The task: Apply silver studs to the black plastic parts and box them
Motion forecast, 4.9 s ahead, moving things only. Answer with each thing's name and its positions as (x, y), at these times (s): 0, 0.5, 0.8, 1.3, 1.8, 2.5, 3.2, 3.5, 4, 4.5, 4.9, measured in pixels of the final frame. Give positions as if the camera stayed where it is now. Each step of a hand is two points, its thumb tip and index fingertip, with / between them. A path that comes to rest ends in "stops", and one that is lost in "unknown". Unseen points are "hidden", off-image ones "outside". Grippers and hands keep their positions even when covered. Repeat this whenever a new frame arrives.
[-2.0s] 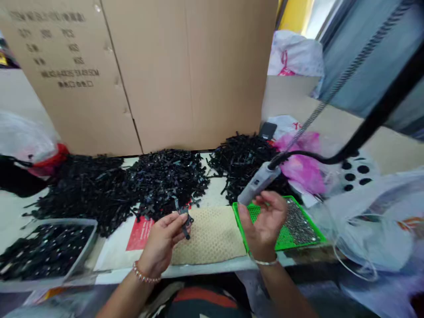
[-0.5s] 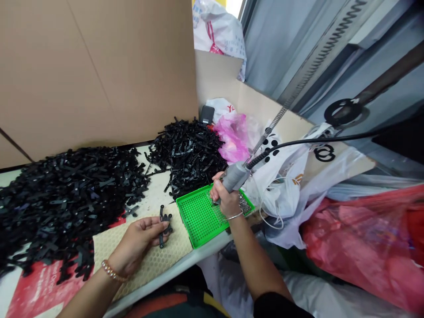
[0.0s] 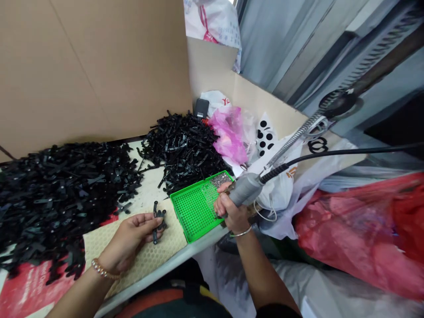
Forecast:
grey electric screwdriver: (240, 193) (240, 197) (239, 197) (242, 195) (178, 170) (175, 173) (176, 174) (172, 176) (168, 178) (183, 179) (242, 194)
right hand: (220, 193)/(221, 191) (221, 197)/(221, 194) (220, 197)/(220, 195) (222, 194)/(223, 187) (160, 173)/(162, 172) (156, 177)/(159, 175) (157, 178)/(159, 176) (154, 180)/(157, 178) (147, 185)/(152, 185) (161, 185)/(163, 179) (223, 193)/(224, 190)

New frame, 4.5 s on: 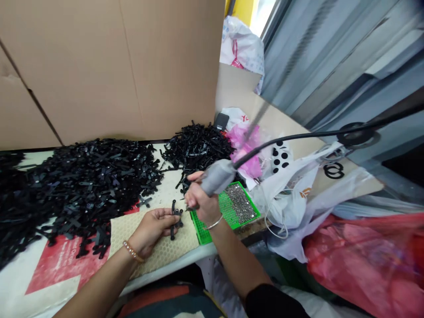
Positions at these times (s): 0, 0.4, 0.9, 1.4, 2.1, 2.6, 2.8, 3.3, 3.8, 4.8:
grey electric screwdriver: (213, 181) (259, 203) (257, 204) (256, 203) (217, 191) (208, 189) (209, 189) (208, 190) (207, 191) (205, 195)
right hand: (192, 183)/(192, 179) (241, 200)/(242, 198) (239, 201)/(240, 198) (237, 201)/(239, 199) (199, 194)/(196, 191) (189, 191)/(189, 189) (189, 191)/(188, 189) (189, 192)/(189, 189) (188, 194)/(187, 191) (185, 197)/(186, 194)

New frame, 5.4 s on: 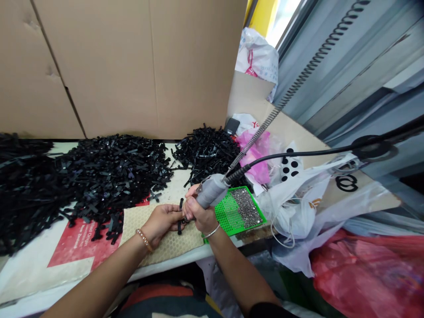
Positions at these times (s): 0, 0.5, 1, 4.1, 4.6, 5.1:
grey electric screwdriver: (208, 193) (237, 197) (261, 205) (228, 174) (226, 180) (225, 187)
left hand: (191, 215)/(185, 218) (191, 216)/(188, 215) (187, 218)/(188, 214) (188, 216)/(187, 212) (194, 210)/(192, 209) (200, 199)/(200, 198)
right hand: (187, 198)/(187, 198) (215, 198)/(212, 192) (244, 201)/(245, 199) (209, 177)/(207, 174) unknown

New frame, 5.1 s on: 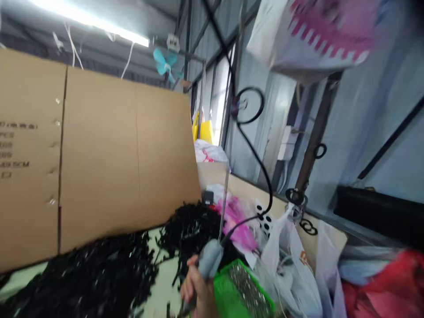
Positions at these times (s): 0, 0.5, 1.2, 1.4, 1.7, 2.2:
grey electric screwdriver: (206, 266) (202, 262) (200, 265) (200, 265) (199, 266) (195, 270)
left hand: (188, 292)/(189, 291) outside outside stops
right hand: (192, 255)/(187, 256) (187, 262)/(187, 261) (184, 266)/(184, 266) (184, 267)/(184, 266) (182, 269)/(183, 268) (178, 275)/(179, 272)

